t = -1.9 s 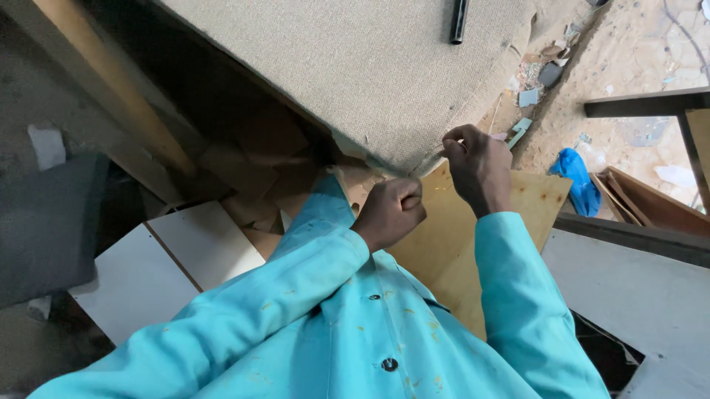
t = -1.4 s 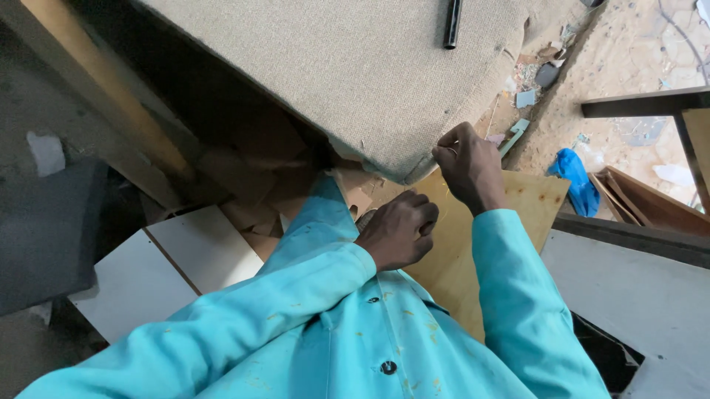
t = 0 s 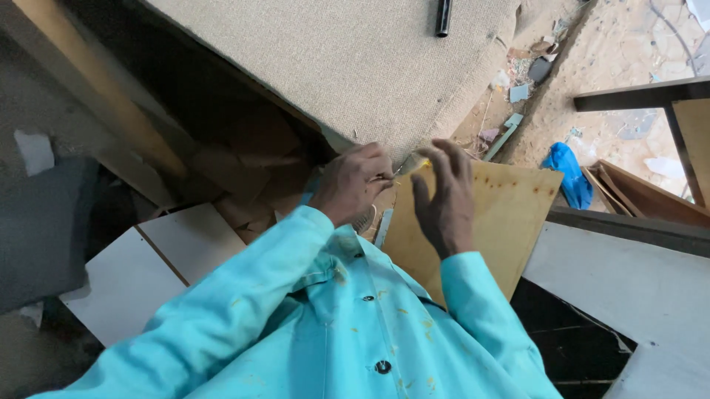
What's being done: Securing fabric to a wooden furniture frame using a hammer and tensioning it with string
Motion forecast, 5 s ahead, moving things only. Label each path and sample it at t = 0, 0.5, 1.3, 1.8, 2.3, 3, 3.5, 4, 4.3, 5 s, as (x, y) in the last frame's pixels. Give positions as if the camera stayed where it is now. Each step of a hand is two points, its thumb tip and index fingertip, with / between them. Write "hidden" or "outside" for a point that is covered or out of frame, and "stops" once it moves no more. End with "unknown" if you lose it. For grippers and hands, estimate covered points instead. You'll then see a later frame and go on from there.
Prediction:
yellow thread: (419, 165) (419, 159) (392, 185) (394, 178) (397, 185) (402, 173) (393, 165) (398, 163) (396, 166) (393, 175)
curved metal needle: (404, 168) (409, 166) (418, 162) (425, 143) (419, 150) (420, 152) (419, 151) (408, 154) stops
left hand: (396, 185)/(382, 181) (458, 231)/(444, 206) (379, 192)/(362, 199) (381, 185)/(360, 192) (385, 193)/(367, 199) (410, 217)/(398, 219) (385, 173)/(388, 172) (369, 167)/(358, 166) (371, 170)/(368, 157) (396, 194)/(403, 195)
right hand: (416, 178)/(418, 153) (538, 168)/(520, 172) (435, 158)/(433, 154) (437, 139)/(436, 137) (434, 151)/(431, 146) (427, 147)/(425, 146) (430, 146)/(427, 143) (419, 152)/(419, 149) (421, 149)/(428, 144) (417, 154)/(423, 152)

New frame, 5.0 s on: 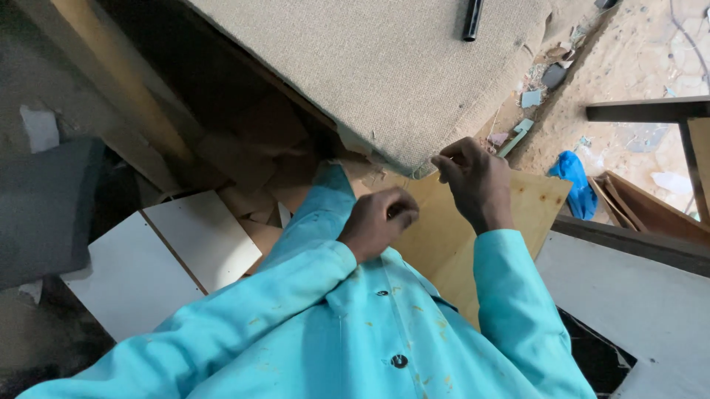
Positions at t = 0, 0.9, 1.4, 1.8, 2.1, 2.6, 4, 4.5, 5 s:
yellow thread: (410, 180) (418, 179) (485, 199) (439, 207) (407, 191) (416, 206) hidden (407, 181) (428, 221)
curved metal needle: (430, 162) (371, 207) (397, 190) (416, 177) (430, 169) (430, 165) hidden hidden (455, 233)
left hand: (413, 200)/(419, 200) (391, 217)/(382, 216) (446, 196)/(418, 197) (405, 189)/(383, 201) (407, 195)/(384, 206) (424, 222)/(408, 223) (393, 219)/(388, 197) (394, 201)/(380, 210) (412, 158)/(412, 192)
right hand: (436, 160)/(442, 158) (389, 224)/(384, 218) outside/(674, 204) (555, 177)/(552, 173) (446, 167)/(447, 164) (440, 162)/(440, 160) (422, 176)/(429, 175) (407, 199)/(405, 183) (473, 240)/(455, 241)

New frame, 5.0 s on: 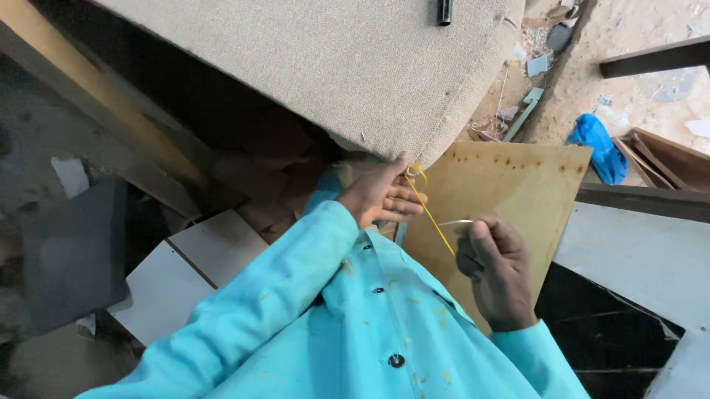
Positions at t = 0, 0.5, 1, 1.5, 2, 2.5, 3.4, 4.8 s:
yellow thread: (428, 213) (438, 254) (427, 268) (422, 279) (423, 234) (404, 173) hidden (447, 213)
curved metal needle: (455, 222) (468, 264) (458, 282) (453, 304) (440, 238) (425, 158) hidden (459, 195)
left hand: (404, 152)/(412, 185) (399, 173)/(410, 183) (398, 188)/(408, 194) (391, 197)/(404, 201) (394, 182)/(398, 184) (394, 182)/(394, 184) (411, 185)/(392, 176) (438, 224)/(442, 187)
right hand: (474, 227)/(457, 231) (481, 262)/(474, 268) (473, 286)/(468, 291) (465, 313)/(462, 314) (470, 212)/(469, 208) (439, 159)/(438, 157) (413, 165)/(417, 164) (494, 202)/(480, 201)

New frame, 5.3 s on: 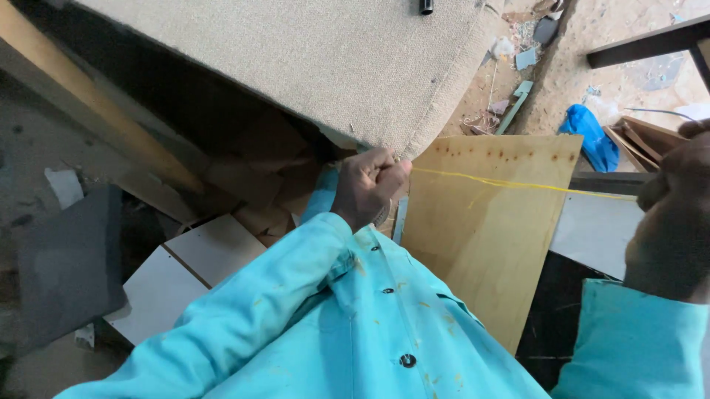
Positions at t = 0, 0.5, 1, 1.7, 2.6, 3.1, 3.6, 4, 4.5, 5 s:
yellow thread: (499, 184) (382, 204) (388, 178) (400, 184) (416, 225) (397, 177) (399, 171) (398, 167) hidden hidden
left hand: (408, 168)/(389, 185) (384, 182)/(371, 194) (386, 193)/(370, 206) (389, 175)/(373, 168) (398, 169)/(399, 169) (392, 172)/(385, 176) (382, 172)/(383, 175) (391, 177)/(383, 183) (383, 158)/(376, 167) (391, 168)/(389, 177)

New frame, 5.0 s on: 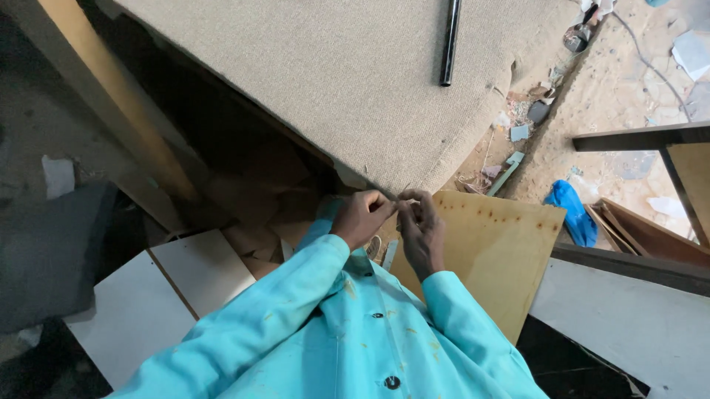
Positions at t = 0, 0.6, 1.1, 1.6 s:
yellow thread: hidden (400, 205) (411, 212) (412, 219)
left hand: (393, 207)/(390, 215) (388, 195)/(385, 204) (378, 183)/(372, 188) (397, 198)/(375, 194)
right hand: (400, 204)/(401, 199) (420, 198)/(421, 198) (473, 213)/(461, 203) (431, 237)/(440, 249)

